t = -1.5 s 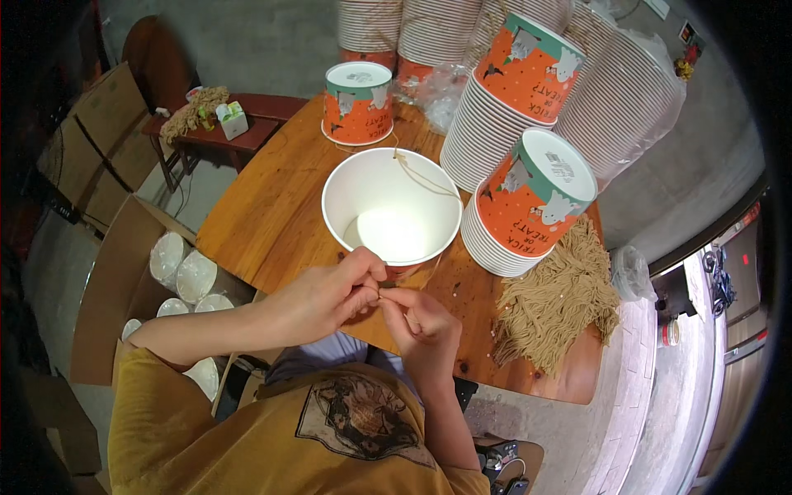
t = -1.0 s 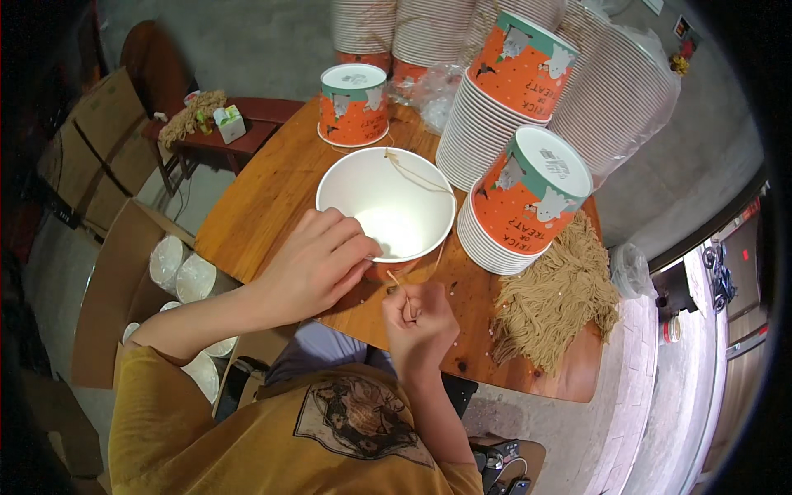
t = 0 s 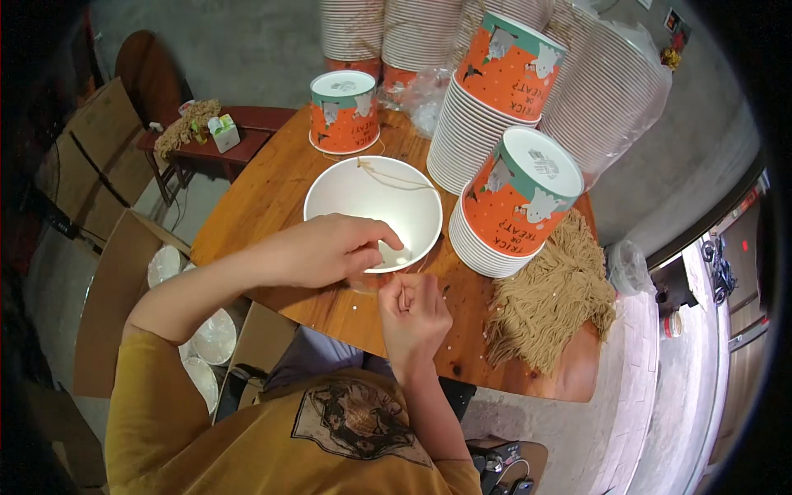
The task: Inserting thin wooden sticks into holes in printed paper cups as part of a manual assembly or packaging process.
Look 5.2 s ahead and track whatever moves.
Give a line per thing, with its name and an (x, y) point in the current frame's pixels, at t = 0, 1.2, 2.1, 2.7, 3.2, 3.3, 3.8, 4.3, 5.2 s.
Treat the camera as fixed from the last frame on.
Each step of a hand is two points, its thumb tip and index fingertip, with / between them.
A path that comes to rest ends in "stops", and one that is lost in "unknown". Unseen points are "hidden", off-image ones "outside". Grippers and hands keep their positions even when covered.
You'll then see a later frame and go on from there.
tan twine string: (424, 254) (415, 216) (422, 213) (421, 216) (416, 223) (415, 224) (417, 231) stops
left hand: (377, 256)/(393, 249) (407, 248)/(411, 247) (425, 246)/(419, 256) (414, 248)/(413, 256) (414, 248)/(420, 242) (411, 247)/(419, 240) (406, 251)/(423, 238) (412, 255)/(436, 239) (414, 258)/(419, 247)
right hand: (395, 280)/(403, 284) (416, 256)/(414, 256) (432, 229)/(431, 220) (429, 253)/(440, 248) (413, 265)/(418, 258) (414, 268)/(417, 256) (419, 263)/(430, 255) (422, 264)/(433, 258) (421, 260)/(429, 264)

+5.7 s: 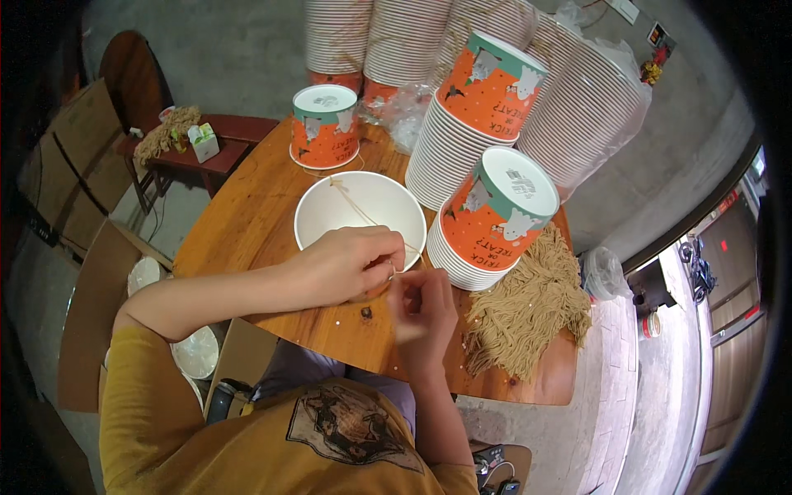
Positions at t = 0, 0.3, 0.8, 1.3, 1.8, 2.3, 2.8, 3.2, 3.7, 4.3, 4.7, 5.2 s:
orange Halloween paper bucket: (360, 224) (360, 224) (360, 224) (360, 224) (360, 224) (360, 224) (360, 224) (360, 224) (360, 227) (360, 226) (383, 239) (391, 237)
tan twine string: (406, 246) (405, 247) (404, 247) (400, 253) (406, 252) (402, 254) (406, 252) (403, 255) (404, 258) (397, 241) (414, 237) (427, 223)
left hand: (388, 270)/(388, 267) (383, 264)/(381, 262) (384, 267)/(384, 262) (394, 266)/(398, 253) (398, 267)/(399, 252) (395, 266)/(396, 259) (389, 262)/(386, 263) (390, 263)/(384, 265) (390, 263)/(383, 261) (377, 266)/(375, 260) (328, 273)/(341, 271) (362, 259)/(355, 257)
right hand: (394, 281)/(405, 285) (394, 281)/(400, 286) (397, 279)/(405, 281) (405, 272)/(405, 277) (404, 281)/(413, 274) (406, 276)/(413, 274) (411, 281)/(418, 280) (395, 283)/(409, 270) (399, 295)/(409, 288) (411, 306)/(418, 293) (395, 262)/(397, 256) (390, 249)/(396, 251)

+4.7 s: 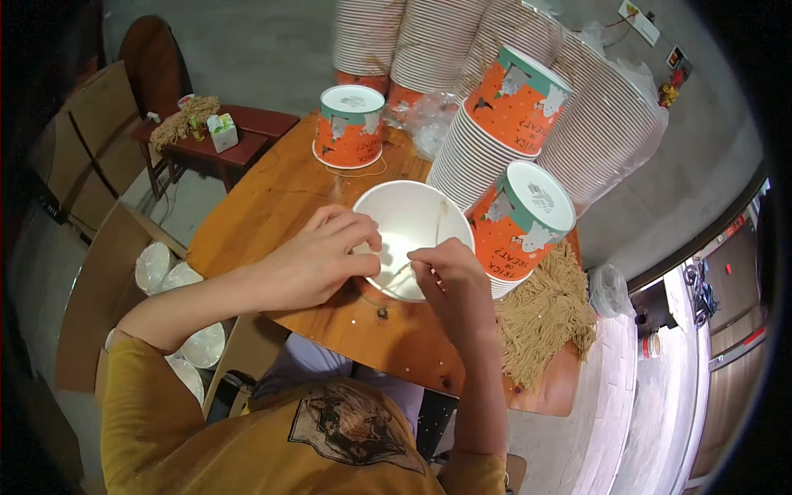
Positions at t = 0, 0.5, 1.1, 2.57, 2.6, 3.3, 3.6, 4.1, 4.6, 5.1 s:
orange Halloween paper bucket: (410, 243) (416, 241) (375, 221) (358, 122) stops
orange Halloween paper bucket: (521, 220) (521, 220) (521, 220) (516, 218) (518, 217) (553, 187) (593, 205) (407, 234) (415, 234) (415, 234)
tan twine string: (433, 243) (446, 230) (388, 168) stops
left hand: (351, 272)/(364, 271) (385, 261)/(378, 258) (324, 232)/(334, 220) (482, 273)/(462, 206) (485, 275)/(462, 206) (481, 268)/(462, 205) (499, 243)/(514, 181) (386, 267)/(411, 254) (454, 338)/(468, 290) (383, 318)/(389, 313)
right hand: (417, 266)/(419, 260) (412, 252)/(417, 255) (390, 277)/(386, 257) (516, 210)/(531, 199) (518, 210)/(532, 199) (588, 198)/(601, 195) (624, 313)/(631, 309) (523, 307)/(520, 295) (465, 331)/(463, 309) (428, 332)/(431, 316)

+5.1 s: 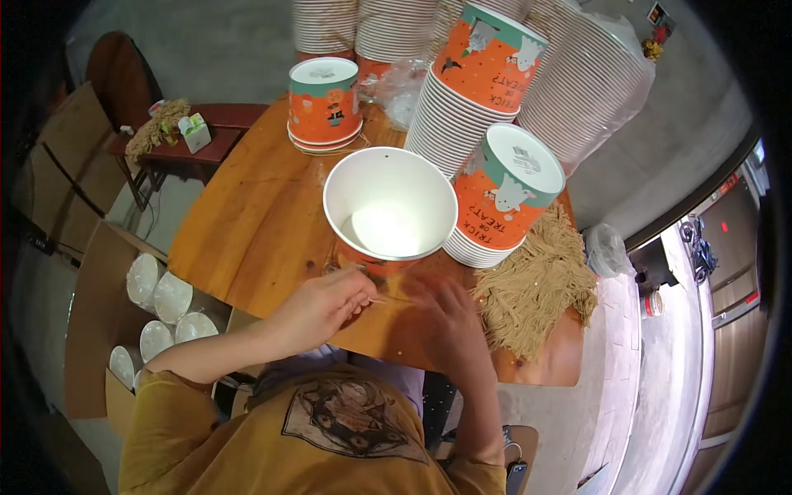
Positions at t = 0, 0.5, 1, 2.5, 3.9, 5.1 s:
tan twine string: (394, 299) (423, 306) (415, 298) (439, 298) (418, 230) (411, 247)
left hand: (365, 301)/(371, 296) (376, 286)/(388, 267) (373, 283)/(382, 266) (397, 250)/(398, 249) (411, 238)/(410, 237) (412, 243)/(415, 248)
right hand: (416, 311)/(417, 295) (380, 299)/(391, 293) (379, 295)/(394, 290) (405, 264)/(412, 265) (426, 255)/(438, 244) (400, 257)/(414, 259)

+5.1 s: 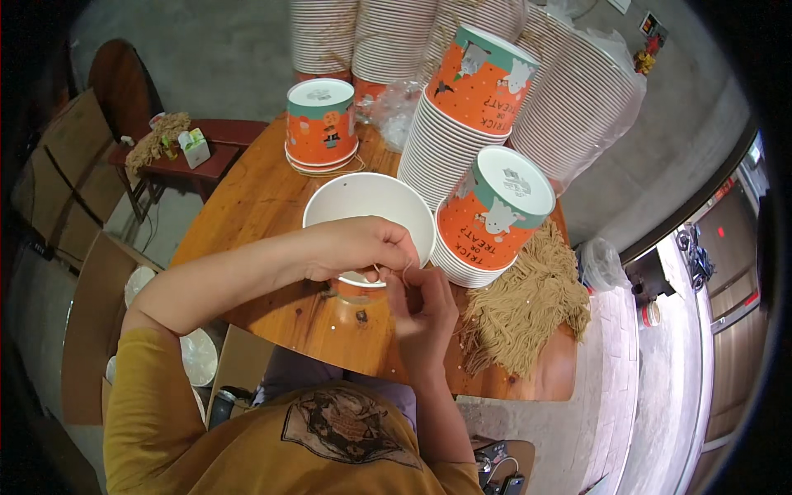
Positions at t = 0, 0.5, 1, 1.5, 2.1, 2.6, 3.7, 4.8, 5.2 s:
left hand: (405, 266)/(408, 270) (399, 268)/(409, 259) (403, 264)/(411, 249) (397, 261)/(426, 237) (395, 264)/(401, 259) (403, 271)/(395, 268) (391, 259)/(389, 254) (392, 266)/(392, 261) (394, 265)/(395, 259)
right hand: (394, 279)/(407, 281) (427, 275)/(414, 277) (412, 274)/(421, 272) (411, 270)/(421, 270) (411, 269)/(417, 269) (410, 272)/(420, 272) (394, 278)/(404, 281) (413, 269)/(412, 273) (407, 270)/(411, 273)

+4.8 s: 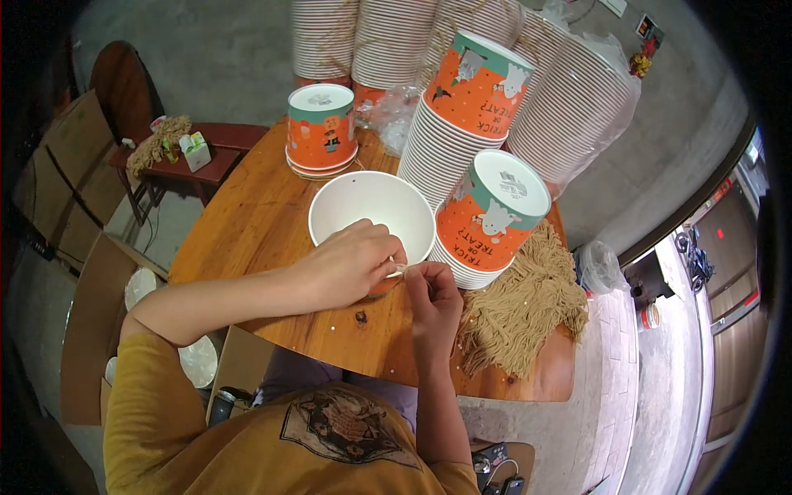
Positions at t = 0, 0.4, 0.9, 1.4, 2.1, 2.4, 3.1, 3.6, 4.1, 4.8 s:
tan twine string: (402, 269) (401, 265) (398, 266) (402, 273) (398, 275) (398, 270) (395, 279) (396, 285) (401, 286) (398, 279)
left hand: (391, 267)/(392, 263) (393, 266)/(394, 260) (390, 275)/(396, 272) (390, 280)/(396, 277) (392, 280)/(387, 271) (392, 271)/(390, 265) (385, 274)/(390, 265) (393, 281)/(385, 280) (397, 282)/(398, 276) (387, 271)/(397, 268)
right hand: (412, 270)/(411, 274) (406, 271)/(410, 274) (410, 266)/(410, 270) (411, 266)/(411, 269) (409, 271)/(409, 272) (403, 276)/(406, 274) (401, 287)/(403, 283) (399, 291)/(403, 286) (404, 288)/(409, 287) (408, 283)/(408, 286)

